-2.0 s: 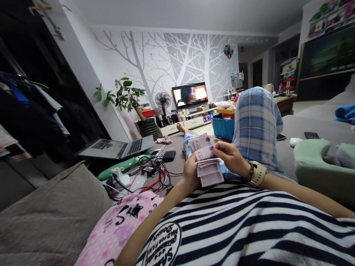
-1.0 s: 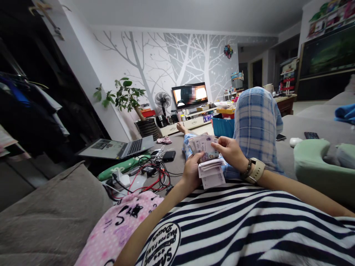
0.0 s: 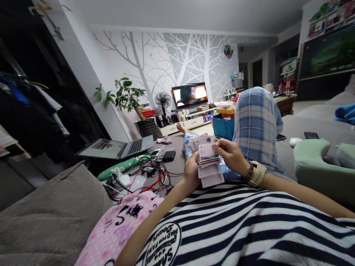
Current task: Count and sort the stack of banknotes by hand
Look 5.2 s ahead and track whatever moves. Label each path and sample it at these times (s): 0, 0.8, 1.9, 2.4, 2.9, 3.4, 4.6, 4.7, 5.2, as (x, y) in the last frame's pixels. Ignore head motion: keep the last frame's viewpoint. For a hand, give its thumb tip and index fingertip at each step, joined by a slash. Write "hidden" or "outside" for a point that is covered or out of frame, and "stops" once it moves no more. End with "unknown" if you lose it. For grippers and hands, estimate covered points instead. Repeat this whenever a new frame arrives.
right hand: (212, 146)/(217, 153) (219, 140)/(218, 158) (213, 145)/(216, 150) (214, 143)/(218, 152) (213, 142)/(220, 150) (215, 141)/(221, 152) (212, 145)/(215, 148) stops

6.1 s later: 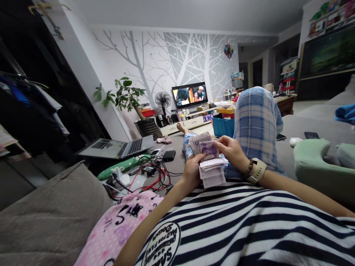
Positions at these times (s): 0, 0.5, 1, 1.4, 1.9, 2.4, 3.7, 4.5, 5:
left hand: (207, 152)/(208, 152) (203, 147)/(205, 145) (202, 148)/(205, 146) (202, 147)/(209, 146) (206, 150)/(209, 148) (201, 148)/(207, 145) (205, 149)/(209, 146) (202, 149)/(207, 145) (202, 150)/(204, 145)
right hand: (212, 141)/(217, 148) (212, 145)/(217, 150) (214, 144)/(216, 152) (216, 143)/(216, 156) (212, 141)/(219, 150) stops

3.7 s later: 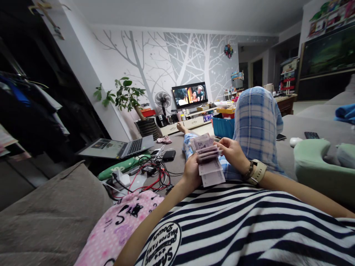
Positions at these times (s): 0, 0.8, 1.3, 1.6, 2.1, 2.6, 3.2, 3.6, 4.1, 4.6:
left hand: (206, 150)/(210, 146) (202, 149)/(207, 145) (203, 150)/(205, 145) (202, 150)/(208, 144) (203, 150)/(206, 144) (202, 149)/(209, 145) (200, 149)/(206, 148) (201, 149)/(206, 150) stops

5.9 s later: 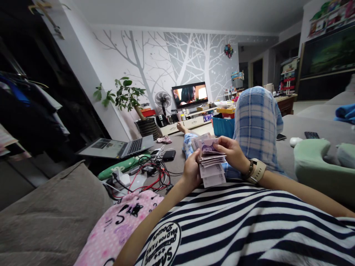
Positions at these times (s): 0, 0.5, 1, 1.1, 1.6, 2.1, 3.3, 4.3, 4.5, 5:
right hand: (212, 144)/(218, 150) (214, 142)/(217, 148) (216, 146)/(215, 154) (218, 143)/(215, 156) (212, 143)/(219, 151) (213, 145)/(217, 153) (213, 148)/(218, 158) (213, 143)/(218, 151) (213, 144)/(218, 151) (210, 150)/(214, 154)

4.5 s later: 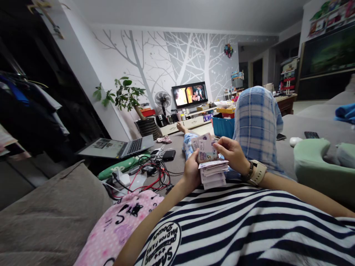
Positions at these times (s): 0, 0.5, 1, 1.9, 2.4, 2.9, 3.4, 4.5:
stack of purple banknotes: (210, 161) (209, 161) (210, 162) (210, 162) (211, 161) (211, 161) (213, 162) (217, 165)
right hand: (213, 144)/(218, 152) (210, 150)/(214, 155) (210, 157)/(217, 164) (213, 154)/(215, 164) (211, 141)/(218, 148) (209, 146)/(218, 149) (212, 145)/(215, 144) (211, 144)/(209, 144)

